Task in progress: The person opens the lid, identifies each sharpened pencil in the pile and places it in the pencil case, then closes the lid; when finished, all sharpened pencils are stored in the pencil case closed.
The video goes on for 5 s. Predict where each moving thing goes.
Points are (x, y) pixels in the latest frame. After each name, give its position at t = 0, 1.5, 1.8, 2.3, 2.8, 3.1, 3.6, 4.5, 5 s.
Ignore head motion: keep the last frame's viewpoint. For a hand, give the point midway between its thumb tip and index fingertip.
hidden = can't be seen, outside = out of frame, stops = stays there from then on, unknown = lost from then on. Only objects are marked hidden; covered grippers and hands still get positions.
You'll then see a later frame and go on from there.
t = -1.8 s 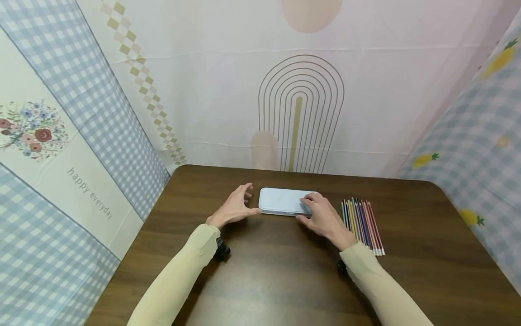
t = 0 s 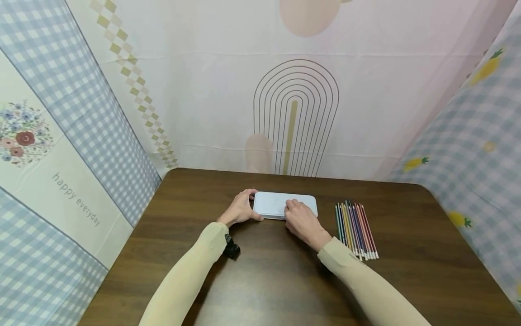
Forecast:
pale blue hinged pencil case: (283, 206) (285, 206) (286, 203) (286, 197) stops
right hand: (291, 214) (310, 196) (315, 187) (315, 175) (314, 173) (315, 175) (328, 183) (370, 226) (374, 233)

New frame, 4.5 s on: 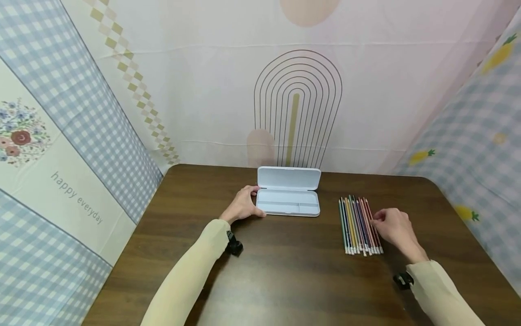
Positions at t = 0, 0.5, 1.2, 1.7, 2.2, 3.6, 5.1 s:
pink pencil: (374, 225) (376, 226) (377, 226) (379, 220) (360, 206) (288, 197) (284, 200)
right hand: (375, 221) (379, 227) (379, 233) (382, 227) (369, 215) (299, 198) (296, 201)

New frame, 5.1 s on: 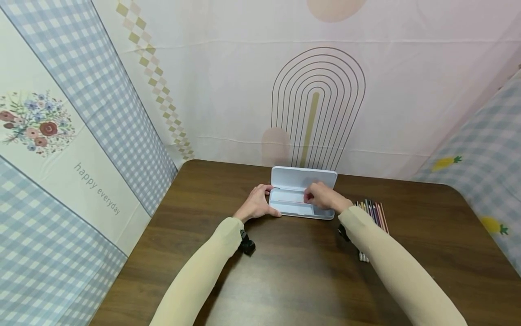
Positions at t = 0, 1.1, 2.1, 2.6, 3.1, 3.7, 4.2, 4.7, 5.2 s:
yellow pencil: hidden hidden hidden (387, 231) (387, 231) (388, 231) (389, 231) (391, 228) (384, 216)
right hand: (309, 202) (322, 195) (369, 219) (386, 234) (390, 237) (392, 240) (390, 240) (391, 238) (392, 228)

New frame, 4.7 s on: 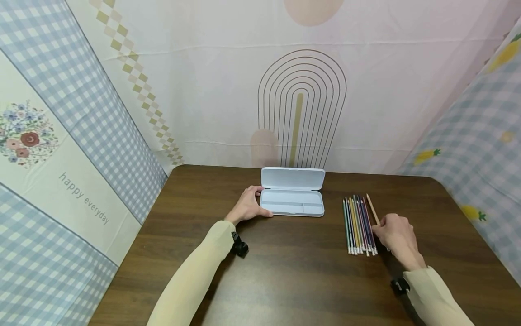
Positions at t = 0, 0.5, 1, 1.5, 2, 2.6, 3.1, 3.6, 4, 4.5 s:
yellow pencil: (378, 221) (370, 210) (354, 204) (331, 202) (301, 199) (289, 199) stops
right hand: (378, 231) (378, 221) (366, 215) (341, 208) (315, 201) (302, 199) (301, 199) (300, 200) (300, 200) (301, 195)

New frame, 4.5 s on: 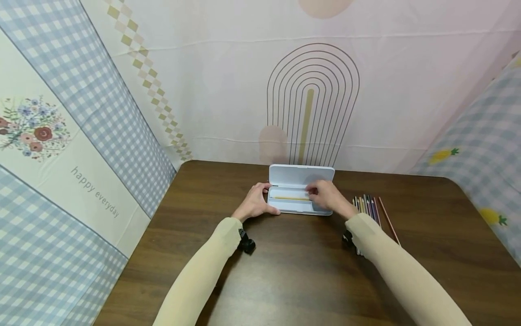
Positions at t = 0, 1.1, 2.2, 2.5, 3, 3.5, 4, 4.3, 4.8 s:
dark glossy pencil: hidden hidden (378, 226) (378, 226) (379, 226) (379, 225) (380, 226) (381, 224) (378, 214)
right hand: (309, 193) (345, 203) (379, 229) (382, 231) (382, 235) (383, 237) (383, 235) (384, 236) (382, 226)

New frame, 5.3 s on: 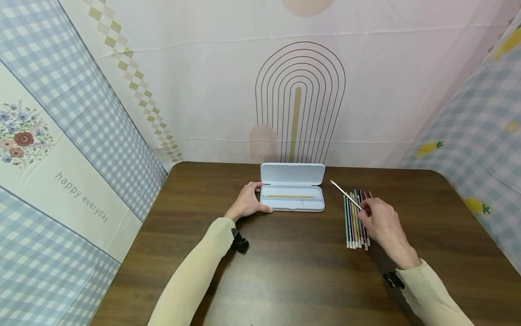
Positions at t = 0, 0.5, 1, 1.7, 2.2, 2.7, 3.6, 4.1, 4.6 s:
dark glossy pencil: (352, 199) (330, 197) (308, 195) (290, 194) stops
right hand: (362, 210) (344, 205) (321, 198) (301, 192) (300, 193) (299, 194) (298, 194) (300, 192) (302, 191)

